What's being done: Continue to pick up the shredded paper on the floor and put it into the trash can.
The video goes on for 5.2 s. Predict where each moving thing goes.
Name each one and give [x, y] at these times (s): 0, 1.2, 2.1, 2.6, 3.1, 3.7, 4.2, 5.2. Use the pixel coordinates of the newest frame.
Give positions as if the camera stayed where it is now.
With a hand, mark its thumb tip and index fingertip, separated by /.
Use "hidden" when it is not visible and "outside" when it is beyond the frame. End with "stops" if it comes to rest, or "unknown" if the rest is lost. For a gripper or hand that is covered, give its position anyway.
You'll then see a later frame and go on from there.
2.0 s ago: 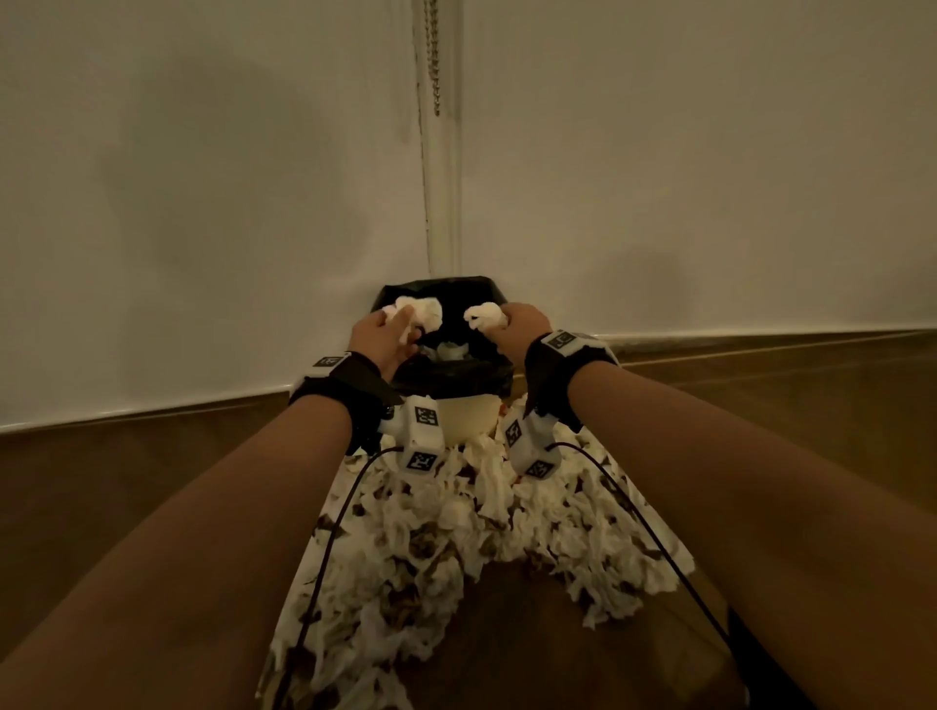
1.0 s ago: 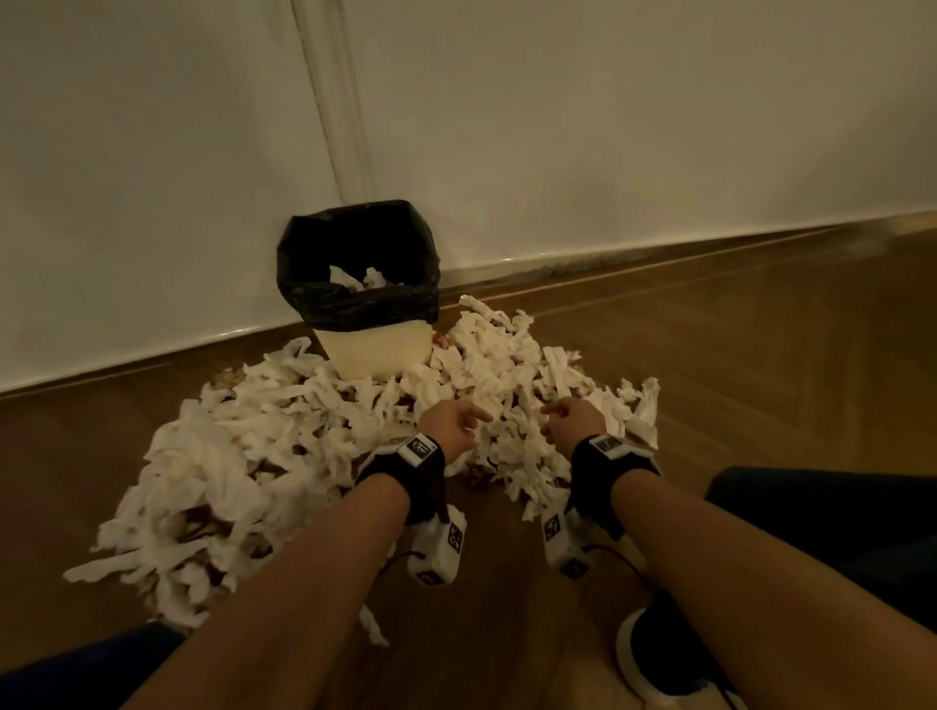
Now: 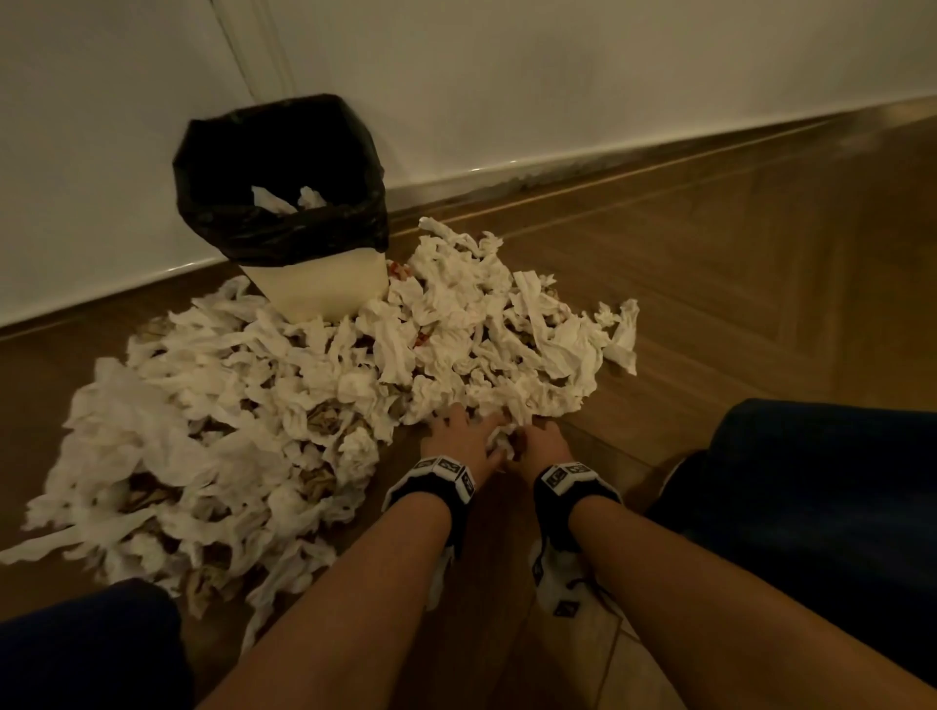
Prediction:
wad of white shredded paper: hidden hidden [396, 435] [384, 412] [371, 389] [230, 120] hidden hidden
small wad of white shredded paper: hidden [520, 444] [479, 440] [472, 447] [462, 396] [319, 132] hidden hidden
small wad of white shredded paper: hidden hidden hidden hidden hidden [416, 441] [416, 441] [480, 434]
left hand: [502, 445]/[494, 417] [428, 395]/[413, 414] [412, 441]/[410, 429] unknown
right hand: [501, 452]/[512, 437] [535, 409]/[535, 428] [498, 421]/[473, 437] [478, 443]/[469, 444] [452, 396]/[457, 387] [308, 116]/[310, 120] [420, 167]/[401, 165] [482, 443]/[493, 412]

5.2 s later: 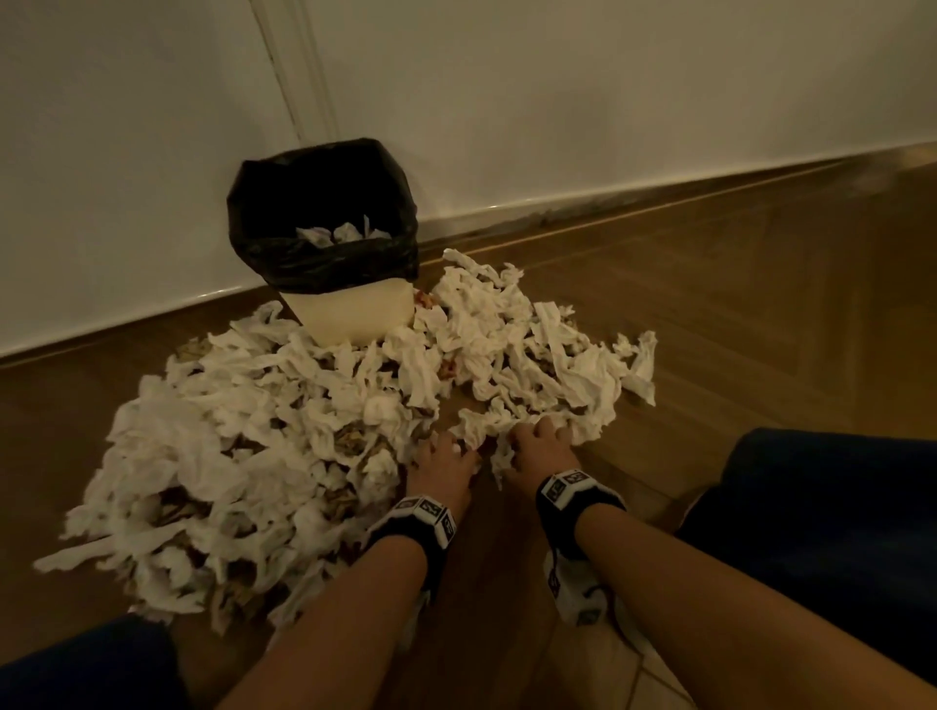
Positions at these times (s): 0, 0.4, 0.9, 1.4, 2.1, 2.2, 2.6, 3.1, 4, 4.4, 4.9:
wad of white shredded paper: hidden [469, 489] [457, 469] [448, 473] [383, 392] [358, 358] [241, 177] [275, 172] hidden hidden hidden
small wad of white shredded paper: [504, 458] [495, 462] [498, 461] [513, 467] [437, 302] [425, 274] [366, 147] [340, 159] hidden hidden hidden
small wad of white shredded paper: hidden hidden hidden hidden hidden hidden hidden hidden hidden [463, 429] [444, 434]
left hand: [466, 483]/[471, 454] [479, 489]/[462, 457] [442, 472]/[445, 454] [439, 456]/[438, 451] [377, 406]/[377, 373] [355, 365]/[357, 354] [245, 180]/[258, 173] [267, 193]/[263, 183] [464, 398]/[489, 398] [491, 476]/[497, 442] [446, 461]/[460, 449]
right hand: [504, 468]/[515, 437] [478, 478]/[497, 435] [507, 469]/[497, 442] [511, 468]/[506, 464] [470, 392]/[466, 377] [456, 349]/[451, 334] [382, 169]/[368, 150] [356, 170]/[359, 159] [559, 364]/[551, 356] [620, 419]/[620, 403] [548, 442]/[567, 426]

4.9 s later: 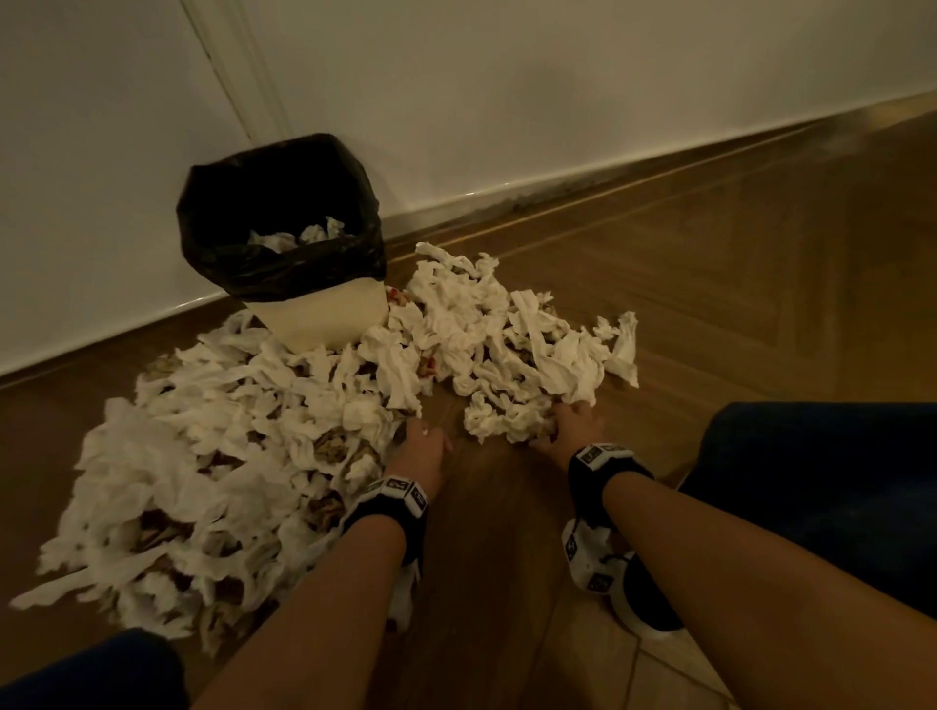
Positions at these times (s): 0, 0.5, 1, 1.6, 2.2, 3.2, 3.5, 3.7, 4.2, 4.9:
small wad of white shredded paper: [426, 433] hidden hidden [403, 392] [339, 339] [222, 162] hidden hidden hidden hidden
clump of white shredded paper: [530, 423] [529, 427] [533, 388] [513, 377] [500, 323] [369, 184] [338, 214] stops
small wad of white shredded paper: hidden hidden [528, 444] [528, 444] [528, 444] [528, 444] [528, 444] [528, 444] [520, 441] [509, 437]
left hand: [431, 460]/[444, 447] [442, 449]/[441, 435] [408, 449]/[413, 438] [394, 403]/[404, 375] [311, 320]/[339, 318] [208, 171]/[201, 153] [234, 207]/[227, 184] [268, 217]/[292, 197] [475, 395]/[494, 400] [468, 438]/[469, 430]
right hand: [532, 433]/[550, 414] [555, 423]/[549, 446] [535, 398]/[539, 402] [520, 388]/[505, 367] [493, 283]/[479, 307] [336, 126]/[302, 149] [358, 138]/[360, 165] [446, 184]/[418, 202] [558, 367]/[542, 363] [521, 451]/[512, 428]

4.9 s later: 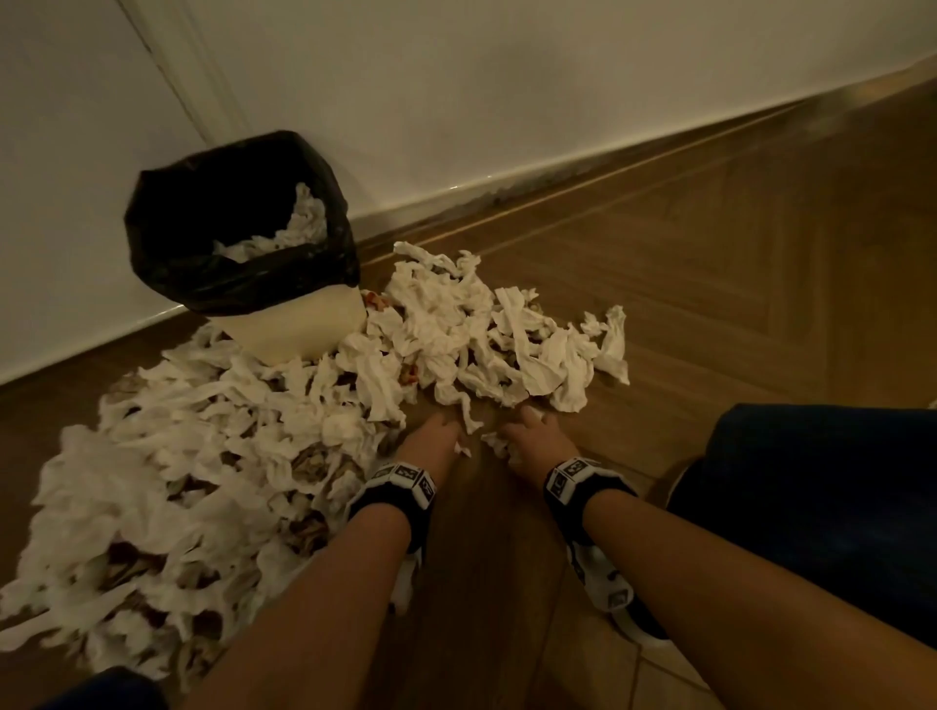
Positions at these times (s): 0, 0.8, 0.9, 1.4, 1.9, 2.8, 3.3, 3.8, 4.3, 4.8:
small wad of white shredded paper: [461, 448] [423, 420] [417, 416] [386, 393] [215, 187] hidden hidden hidden hidden hidden
small wad of white shredded paper: [498, 444] [522, 468] [522, 469] [471, 402] [317, 213] hidden hidden hidden hidden hidden
wad of white shredded paper: hidden hidden hidden hidden hidden hidden hidden [454, 395] [440, 384] [457, 424]
wad of white shredded paper: hidden hidden hidden hidden hidden hidden hidden hidden [529, 373] [526, 403]
left hand: [456, 446]/[456, 437] [418, 443]/[439, 421] [413, 449]/[432, 429] [373, 420]/[379, 356] [196, 161]/[197, 122] [364, 283]/[391, 273] [461, 420]/[472, 398] [472, 423]/[465, 417] [435, 387]/[432, 392] [436, 408]/[439, 409]
right hand: [511, 456]/[501, 433] [513, 427]/[510, 452] [517, 442]/[500, 443] [482, 392]/[470, 396] [327, 197]/[291, 205] [499, 279]/[483, 282] [530, 401]/[516, 406] [523, 393]/[508, 386] [506, 413]/[492, 391] [528, 423]/[531, 402]

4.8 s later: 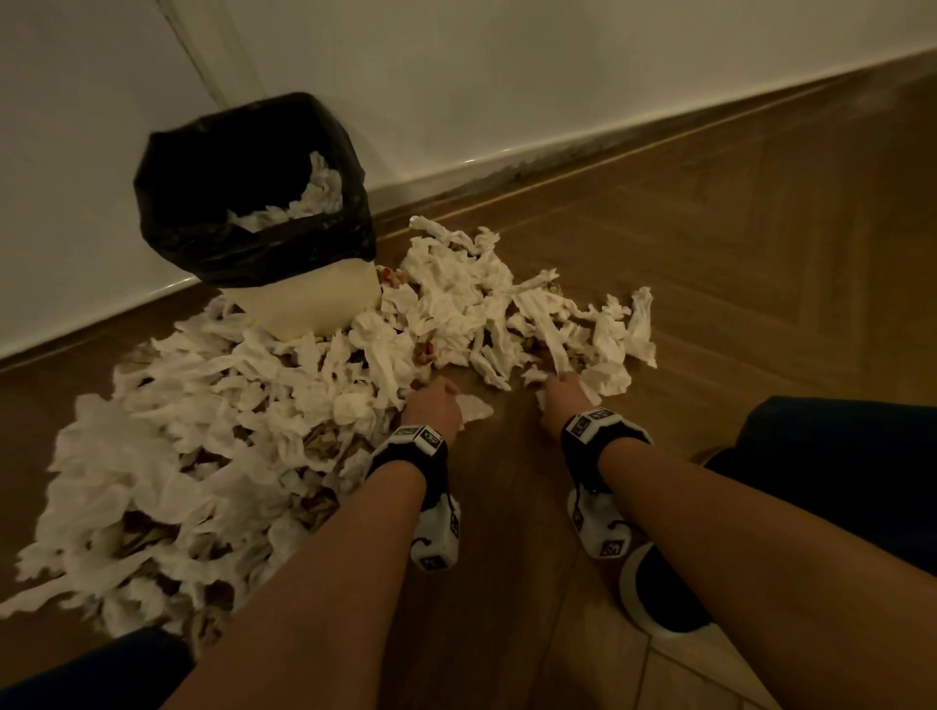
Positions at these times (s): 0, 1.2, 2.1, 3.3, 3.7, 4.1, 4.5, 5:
wad of white shredded paper: [468, 407] [448, 398] [404, 320] [256, 211] stops
wad of white shredded paper: [540, 388] [540, 401] [473, 324] hidden hidden hidden hidden hidden
long clump of white shredded paper: hidden hidden hidden hidden [562, 388] [545, 407] [542, 435] [568, 420]
left hand: [448, 391]/[451, 392] [441, 401]/[445, 395] [372, 310]/[392, 317] [434, 306]/[446, 301] [477, 364]/[487, 368] [493, 368]/[502, 366] [473, 375]/[483, 359] [482, 407]/[485, 391]
right hand: [542, 409]/[545, 387] [538, 399]/[539, 405] [462, 331]/[462, 339] [552, 308]/[528, 309] [571, 370]/[577, 350] [547, 408]/[556, 372] [551, 388]/[576, 352] [587, 391]/[588, 406]

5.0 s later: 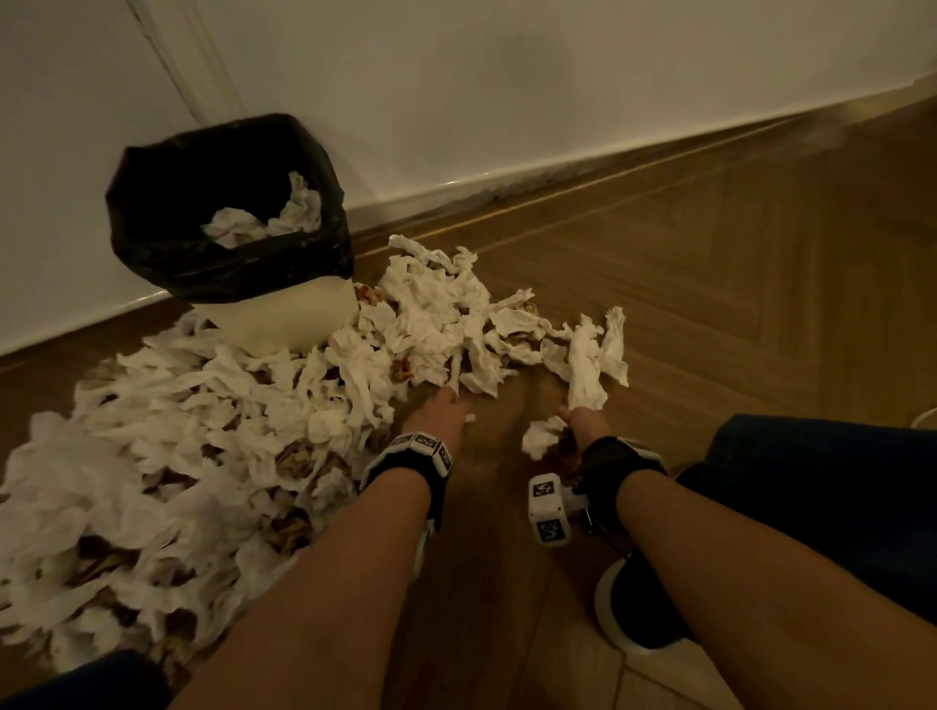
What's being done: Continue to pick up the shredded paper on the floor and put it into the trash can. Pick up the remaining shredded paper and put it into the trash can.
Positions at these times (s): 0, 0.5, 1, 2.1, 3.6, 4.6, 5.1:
strips of white shredded paper: [461, 403] [457, 411] [419, 466] [391, 445] [186, 221] hidden hidden
long clump of white shredded paper: [543, 436] [541, 441] [539, 433] [519, 405] [302, 206] [269, 217] [269, 217]
left hand: [459, 424]/[461, 408] [437, 423]/[453, 408] [406, 429]/[415, 421] [385, 450]/[395, 416] [157, 192]/[187, 181] [314, 256]/[340, 250] [443, 381]/[457, 382]
right hand: [561, 408]/[563, 423] [549, 396]/[539, 416] [528, 399]/[531, 396] [505, 399]/[522, 371] [293, 158]/[301, 172] [483, 229]/[465, 234] [508, 390]/[505, 378]

